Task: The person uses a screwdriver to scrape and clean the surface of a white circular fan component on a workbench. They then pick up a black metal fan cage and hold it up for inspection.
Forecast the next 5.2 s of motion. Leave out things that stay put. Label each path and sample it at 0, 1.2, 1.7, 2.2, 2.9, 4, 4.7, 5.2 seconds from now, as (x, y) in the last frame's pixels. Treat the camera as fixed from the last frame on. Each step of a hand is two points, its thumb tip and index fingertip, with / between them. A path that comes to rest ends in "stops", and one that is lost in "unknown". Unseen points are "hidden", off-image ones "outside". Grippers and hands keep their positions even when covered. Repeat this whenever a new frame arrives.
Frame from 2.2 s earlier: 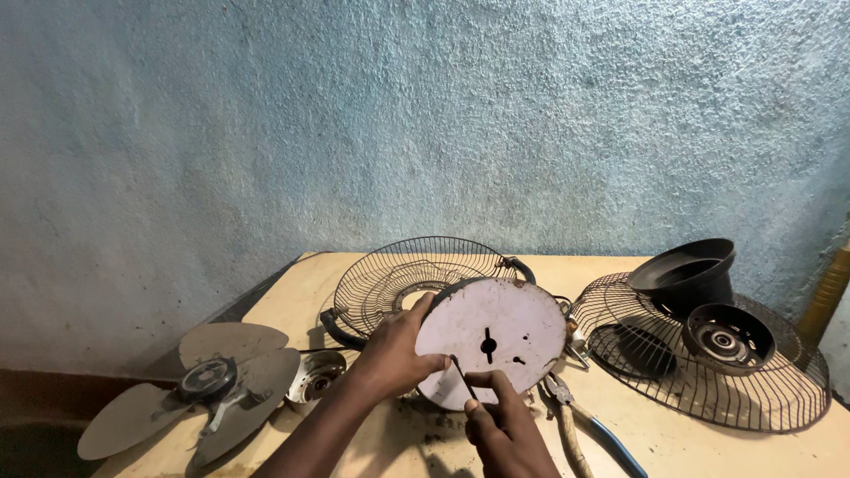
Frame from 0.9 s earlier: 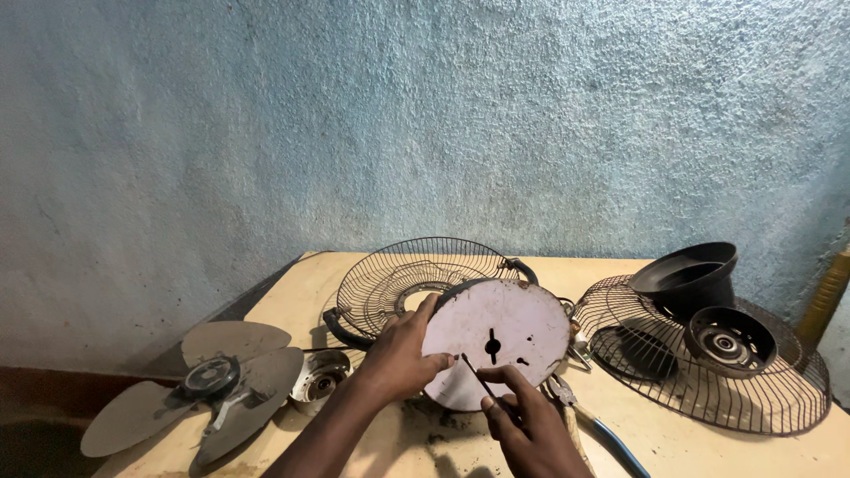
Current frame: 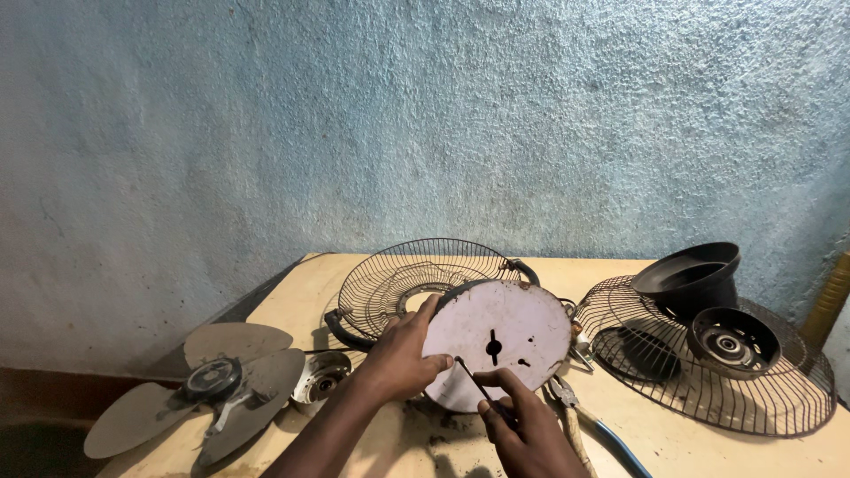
thin metal screwdriver: (485, 393) (475, 379) (497, 391) (493, 391) (488, 390) (493, 398) (492, 391) (490, 391)
right hand: (477, 403)/(477, 384) (503, 410)/(475, 379) (499, 410)/(487, 369) (500, 407)/(486, 377) (494, 403)/(486, 381) (499, 412)/(494, 388) (497, 406)/(492, 383) (492, 404)/(486, 385)

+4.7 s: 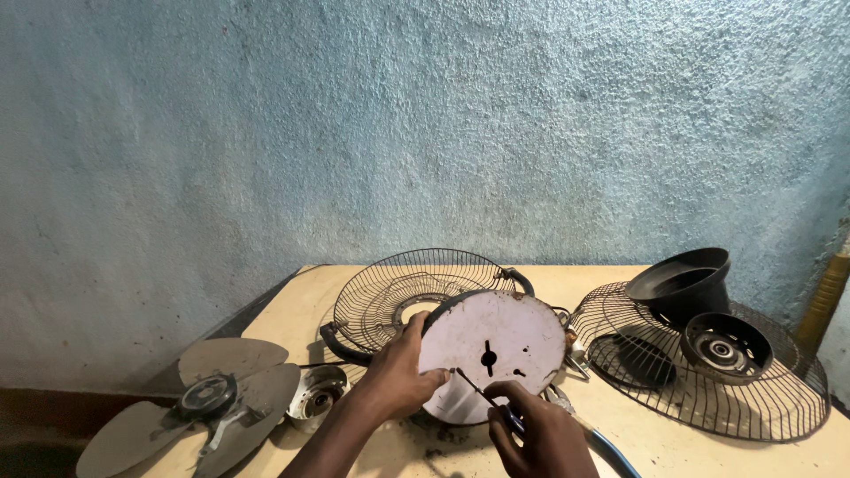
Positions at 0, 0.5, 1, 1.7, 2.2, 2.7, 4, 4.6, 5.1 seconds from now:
thin metal screwdriver: (489, 401) (486, 400) (487, 403) (482, 402) (480, 398) (466, 402) (472, 396) (454, 378) (464, 392)
right hand: (493, 416)/(488, 392) (489, 414)/(482, 395) (486, 412)/(480, 393) (484, 415)/(477, 395) (485, 410)/(479, 394) (465, 421)/(461, 384) (475, 419)/(465, 386) (496, 434)/(463, 380) (466, 412)/(456, 386)

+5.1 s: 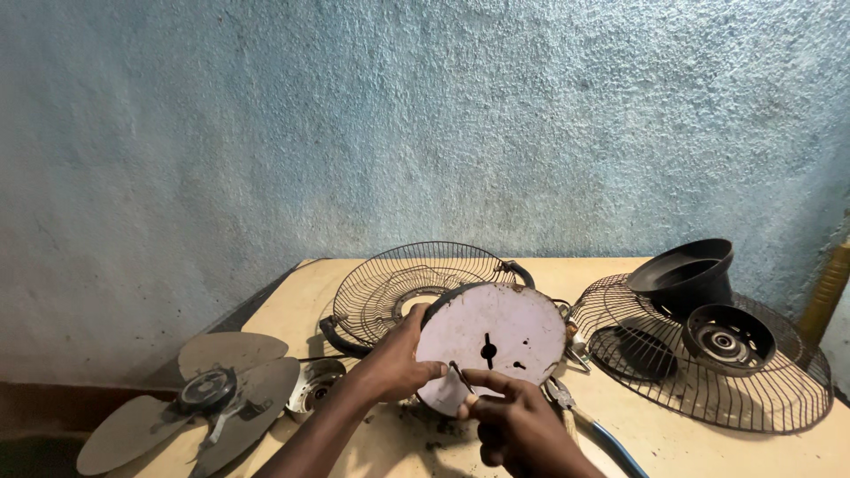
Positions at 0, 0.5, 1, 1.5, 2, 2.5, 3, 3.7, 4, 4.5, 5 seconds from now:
thin metal screwdriver: (467, 386) (472, 388) (464, 376) (501, 393) (511, 387) (496, 389) (493, 386) (525, 380) (501, 385) (494, 388) (491, 389)
left hand: (448, 369)/(432, 309) (449, 371)/(431, 311) (451, 373)/(435, 315) (464, 372)/(428, 319) (438, 320)/(429, 323) (441, 360)/(427, 322) (437, 359)/(423, 328) (442, 369)/(412, 308) (441, 368)/(411, 311) (435, 359)/(408, 314) (440, 358)/(413, 311)
right hand: (470, 407)/(460, 381) (473, 406)/(470, 383) (485, 419)/(463, 370) (500, 411)/(490, 373) (509, 399)/(521, 389) (502, 394)/(506, 396) (500, 399)/(497, 386) (525, 391)/(532, 380) (503, 396)/(507, 390) (502, 407)/(499, 391) (496, 408)/(498, 388)

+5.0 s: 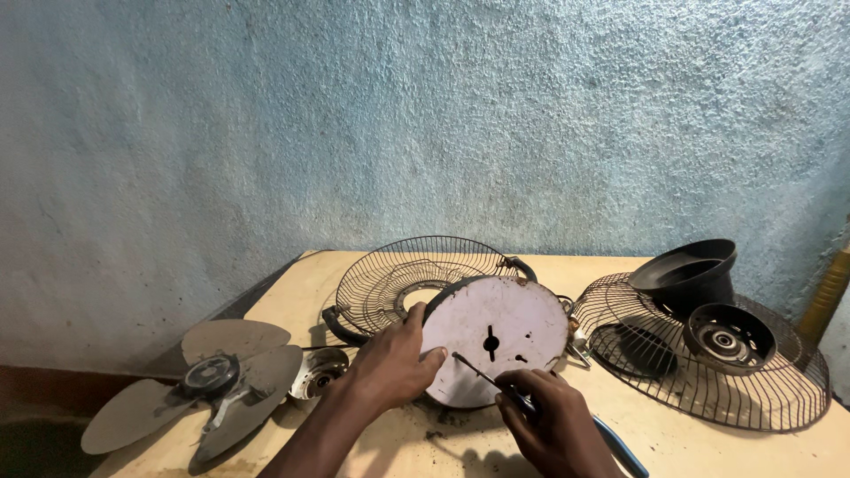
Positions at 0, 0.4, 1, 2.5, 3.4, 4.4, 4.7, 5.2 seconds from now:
thin metal screwdriver: (493, 382) (492, 382) (491, 387) (471, 377) (463, 367) (485, 380) (494, 381) (525, 357)
left hand: (443, 351)/(416, 303) (441, 360)/(414, 306) (451, 363)/(414, 310) (445, 364)/(415, 302) (446, 364)/(428, 316) (448, 375)/(415, 306) (449, 362)/(424, 316) (433, 335)/(438, 303)
right hand: (498, 401)/(500, 382) (501, 398)/(496, 381) (492, 402)/(490, 382) (480, 396)/(464, 372) (516, 407)/(464, 369) (496, 395)/(487, 374) (503, 388)/(503, 386) (523, 370)/(531, 360)

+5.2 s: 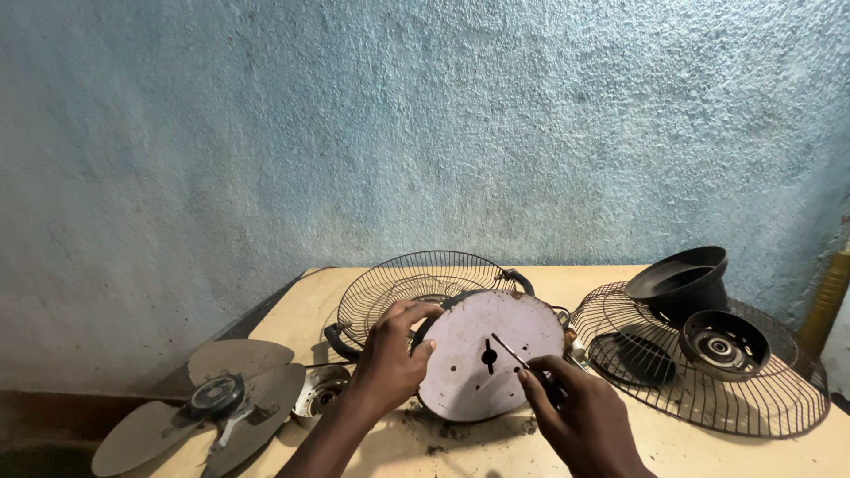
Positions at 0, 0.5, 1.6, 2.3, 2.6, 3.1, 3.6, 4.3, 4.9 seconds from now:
thin metal screwdriver: (523, 365) (524, 372) (516, 376) (486, 395) (485, 398) (487, 396) (486, 390) (468, 383) (494, 392)
left hand: (433, 345)/(437, 314) (430, 339)/(432, 317) (431, 342)/(421, 328) (441, 364)/(424, 305) (443, 367)/(426, 306) (445, 369)/(432, 313) (447, 373)/(428, 308) stops
right hand: (521, 377)/(530, 367) (526, 388)/(537, 369) (515, 395)/(526, 380) (501, 419)/(498, 399) (499, 419)/(496, 402) (495, 412)/(497, 397) (485, 398)/(488, 391) (494, 404)/(474, 388) (499, 408)/(493, 387)

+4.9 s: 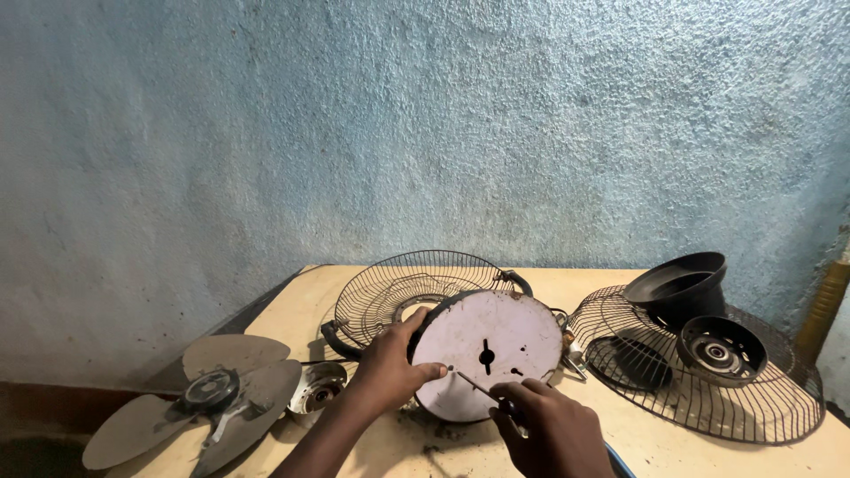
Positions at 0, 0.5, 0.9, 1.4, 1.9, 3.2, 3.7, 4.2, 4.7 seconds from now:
thin metal screwdriver: (491, 396) (515, 389) (510, 386) (506, 392) (503, 393) (489, 400) stops
left hand: (444, 375)/(423, 306) (438, 339)/(423, 308) (420, 320)/(423, 319) (411, 305)/(408, 323) (427, 363)/(411, 344) (416, 387)/(407, 353) (428, 352)/(411, 343) (443, 373)/(420, 308) (442, 373)/(424, 319)
right hand: (496, 413)/(490, 390) (510, 399)/(518, 384) (507, 401)/(520, 391) (502, 404)/(512, 394) (505, 407)/(508, 398) (493, 417)/(496, 406) stops

